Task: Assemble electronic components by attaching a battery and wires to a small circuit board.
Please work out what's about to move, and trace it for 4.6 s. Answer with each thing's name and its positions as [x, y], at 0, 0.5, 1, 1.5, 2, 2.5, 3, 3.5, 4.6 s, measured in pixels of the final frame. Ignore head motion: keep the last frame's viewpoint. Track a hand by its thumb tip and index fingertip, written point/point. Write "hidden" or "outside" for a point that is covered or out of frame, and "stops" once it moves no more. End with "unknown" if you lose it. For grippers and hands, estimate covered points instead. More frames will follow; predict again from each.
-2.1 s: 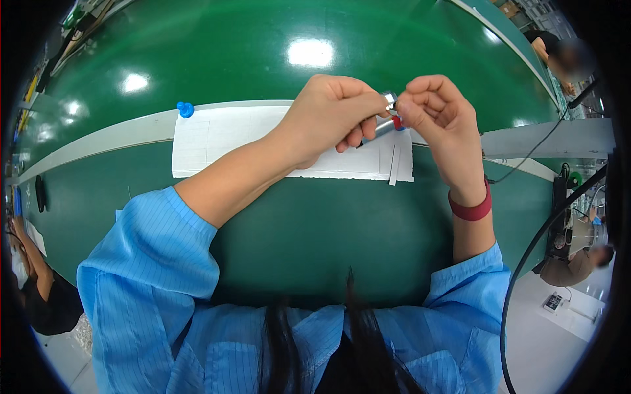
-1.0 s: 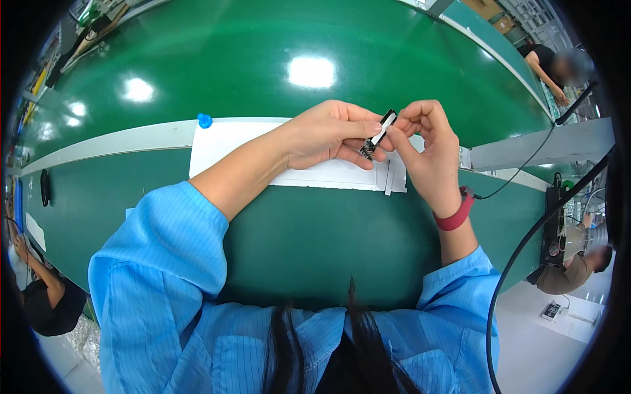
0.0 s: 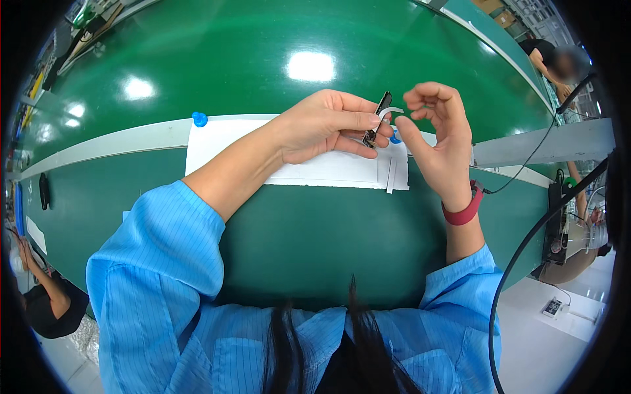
small circuit board with wired battery: [378, 120] [385, 122] [386, 117] [389, 121] [390, 117] [388, 116] [386, 115] [461, 105] [461, 105]
white adhesive backing strip: [388, 111] [446, 72] [496, 100] stops
left hand: [379, 115]/[390, 119] [377, 115]/[396, 118] [369, 105]/[387, 106] [380, 125]/[389, 108] [383, 126]/[391, 107] [384, 136]/[390, 121] [378, 126]/[381, 119] [373, 119]/[377, 102] [128, 48]/[130, 41]
right hand: [403, 118]/[418, 98] [443, 88]/[453, 71] [411, 118]/[411, 88] [397, 112]/[417, 93] [395, 110]/[416, 94] [399, 108]/[412, 93] [401, 105]/[405, 91] [443, 86]/[449, 81] [367, 131]/[361, 124]

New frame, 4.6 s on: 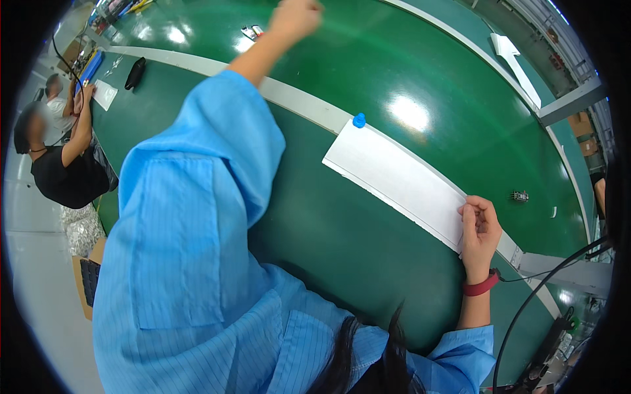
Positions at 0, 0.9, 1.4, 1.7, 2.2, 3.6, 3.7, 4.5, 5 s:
small circuit board with wired battery: [252, 33] [499, 216] [504, 216] [510, 207] [497, 214] [477, 197] stops
white adhesive backing strip: [467, 245] [467, 245] [467, 245] [467, 245] [467, 245] [475, 190] [474, 188] [479, 190] [472, 197]
left hand: [310, 13]/[312, 8] [486, 190]/[507, 183] [488, 203]/[493, 195] [496, 196]/[499, 193] [486, 203]/[487, 198] [471, 180]/[475, 186] [470, 179]/[474, 185] [475, 197]/[470, 203] [479, 192]/[470, 200]
right hand: [469, 207]/[468, 200] [508, 200]/[490, 187] [498, 209]/[508, 188] [498, 210]/[509, 192] [471, 244]/[481, 233] [488, 193]/[498, 192] [487, 192]/[497, 191] [480, 198]/[487, 190] [482, 199]/[492, 192]

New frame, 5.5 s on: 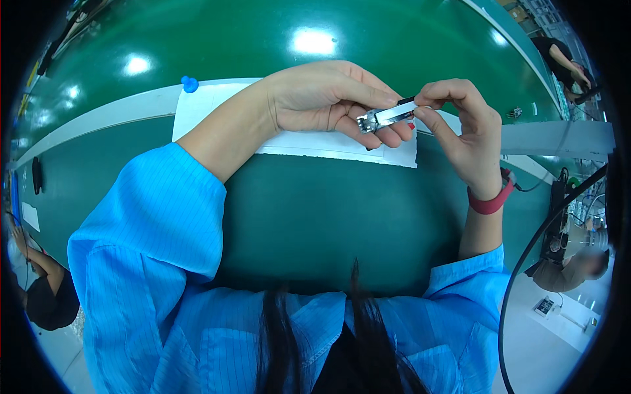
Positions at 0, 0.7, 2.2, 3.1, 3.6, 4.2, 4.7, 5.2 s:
small circuit board with wired battery: [387, 117] [387, 98] [395, 86] [400, 108] [405, 87] [399, 93] [408, 99] [416, 102]
white adhesive backing strip: [395, 112] [396, 102] [517, 102] stops
left hand: [398, 92]/[406, 115] [400, 90]/[407, 100] [385, 72]/[402, 80] [395, 104]/[405, 108] [394, 88]/[401, 82] [400, 103]/[405, 86] [409, 107]/[412, 86] [405, 118]/[417, 96]
right hand: [424, 110]/[431, 91] [414, 96]/[424, 86] [434, 95]/[429, 58] [429, 85]/[414, 78] [421, 94]/[433, 70] [414, 91]/[434, 75] [421, 93]/[441, 79] [433, 86]/[436, 73]

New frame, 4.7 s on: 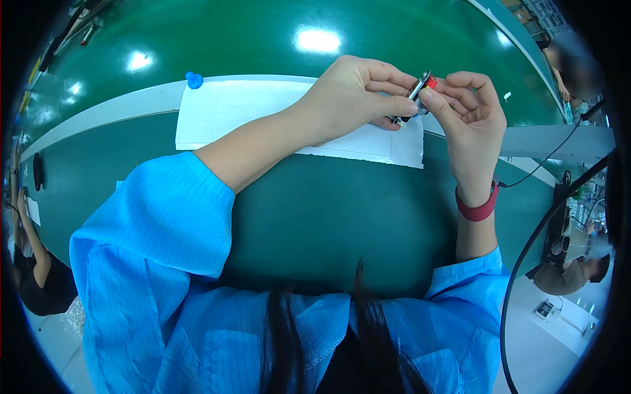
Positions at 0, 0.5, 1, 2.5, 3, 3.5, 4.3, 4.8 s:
small circuit board with wired battery: [417, 97] [424, 100] [442, 79] [471, 67] [471, 67] [471, 67] hidden hidden
left hand: [415, 107]/[418, 86] [411, 117]/[423, 96] [405, 94]/[408, 84] [402, 77]/[399, 110] [403, 80]/[400, 115] [402, 83]/[392, 122] [397, 92]/[400, 120] [396, 92]/[397, 120]
right hand: [428, 93]/[448, 79] [439, 85]/[442, 72] [447, 69]/[450, 60] [394, 90]/[380, 80] [395, 92]/[382, 83] [394, 92]/[381, 87] [405, 95]/[395, 81] [404, 97]/[394, 83]

